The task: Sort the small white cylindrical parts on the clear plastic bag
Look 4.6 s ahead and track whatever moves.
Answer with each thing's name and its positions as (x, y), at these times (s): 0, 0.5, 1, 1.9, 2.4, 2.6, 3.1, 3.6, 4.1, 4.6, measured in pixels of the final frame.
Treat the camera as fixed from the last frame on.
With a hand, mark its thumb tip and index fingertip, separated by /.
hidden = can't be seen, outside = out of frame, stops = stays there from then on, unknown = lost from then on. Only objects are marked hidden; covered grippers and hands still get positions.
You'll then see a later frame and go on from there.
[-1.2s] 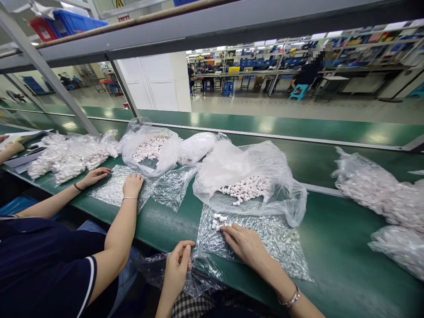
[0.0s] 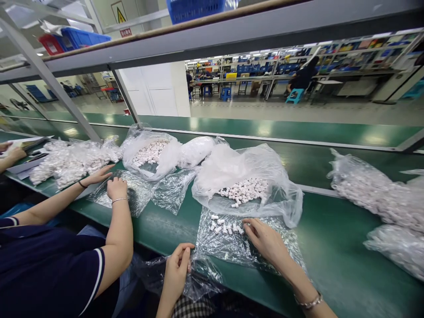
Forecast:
empty clear plastic bag: (187, 277) (184, 290) outside outside outside (183, 299) (181, 272) (183, 273) (183, 276) (186, 275)
left hand: (189, 247)/(194, 248) (195, 262)/(198, 260) outside outside (215, 317)/(216, 300) (201, 265)/(205, 264) (206, 243)/(208, 241) (207, 241)/(208, 240) stops
right hand: (247, 225)/(243, 223) (249, 223)/(245, 222) (247, 234)/(241, 231) (248, 229)/(238, 227) (254, 217)/(248, 215) (249, 209)/(245, 208) (244, 195)/(242, 199) (235, 204)/(238, 203) (240, 200)/(241, 204) (248, 194)/(248, 199)

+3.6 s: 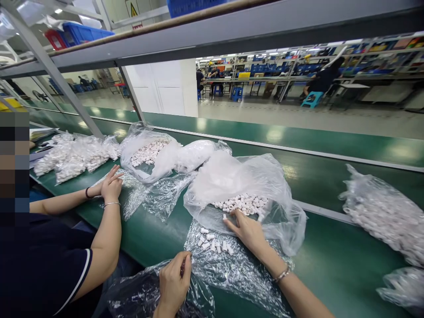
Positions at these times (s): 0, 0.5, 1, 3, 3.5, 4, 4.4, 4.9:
few white cylindrical parts: hidden hidden hidden hidden hidden (253, 212) (238, 242) (221, 224)
left hand: (190, 257)/(193, 256) (190, 257)/(193, 256) (190, 257)/(194, 256) (190, 263)/(196, 264) (188, 264)/(193, 264) stops
right hand: (227, 218)/(231, 216) (232, 215)/(233, 219) (242, 210)/(242, 214) (248, 201)/(250, 211) (252, 203)/(252, 212) (250, 204)/(256, 213) (235, 235)/(239, 244) (217, 217)/(221, 224)

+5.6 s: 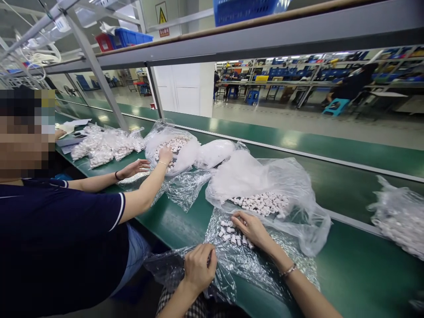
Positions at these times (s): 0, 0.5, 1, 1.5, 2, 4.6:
empty clear plastic bag: (190, 272) (191, 272) (191, 273) (189, 276) (185, 288) (185, 267)
left hand: (212, 251)/(216, 252) (211, 251)/(215, 252) (211, 251)/(214, 252) (209, 254)/(213, 253) (208, 268)/(211, 257) (205, 247)/(209, 247)
right hand: (234, 217)/(233, 219) (242, 216)/(234, 215) (242, 215)/(234, 217) (246, 218)/(239, 217) (245, 228)/(243, 230) (225, 196)/(222, 194)

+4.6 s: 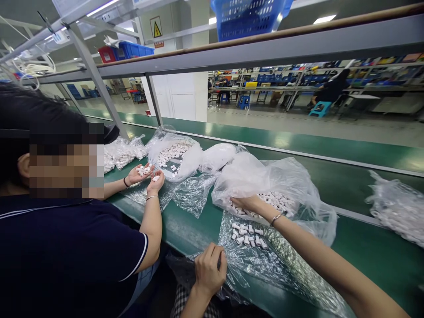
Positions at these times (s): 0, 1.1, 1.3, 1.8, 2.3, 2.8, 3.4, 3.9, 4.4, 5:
handful of white cylindrical parts: hidden hidden hidden (235, 206) (262, 203) (275, 216) (279, 240) (279, 248) (282, 249) hidden
right hand: (233, 199)/(230, 197) (229, 208)/(227, 202) (226, 210)/(226, 203) (232, 203)/(233, 205) (257, 193)/(259, 200) (272, 204)/(264, 206) (274, 236)/(270, 235) (281, 234)/(271, 231) (288, 230)/(281, 229) (259, 250)/(251, 246)

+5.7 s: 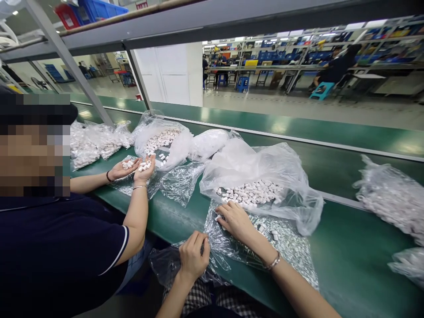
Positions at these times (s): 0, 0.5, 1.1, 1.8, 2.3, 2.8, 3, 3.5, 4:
right hand: (219, 216)/(216, 213) (233, 218)/(230, 216) (228, 216)/(223, 211) (228, 228)/(227, 226) (239, 226)/(237, 218) (247, 223)/(245, 214) (243, 229)/(242, 219) (267, 227)/(265, 225) (261, 230)/(256, 228)

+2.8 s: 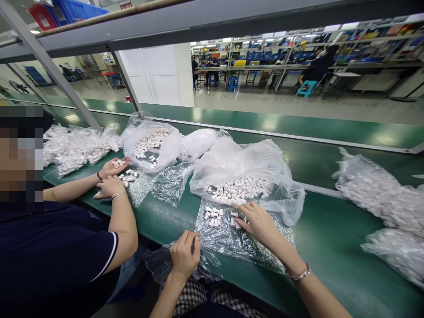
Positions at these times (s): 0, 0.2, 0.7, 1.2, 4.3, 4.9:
empty clear plastic bag: (181, 264) (182, 264) (182, 266) (182, 266) (196, 266) (190, 264)
right hand: (236, 218)/(234, 210) (232, 225)/(231, 214) (253, 220)/(252, 219) (248, 223)/(244, 222) unknown

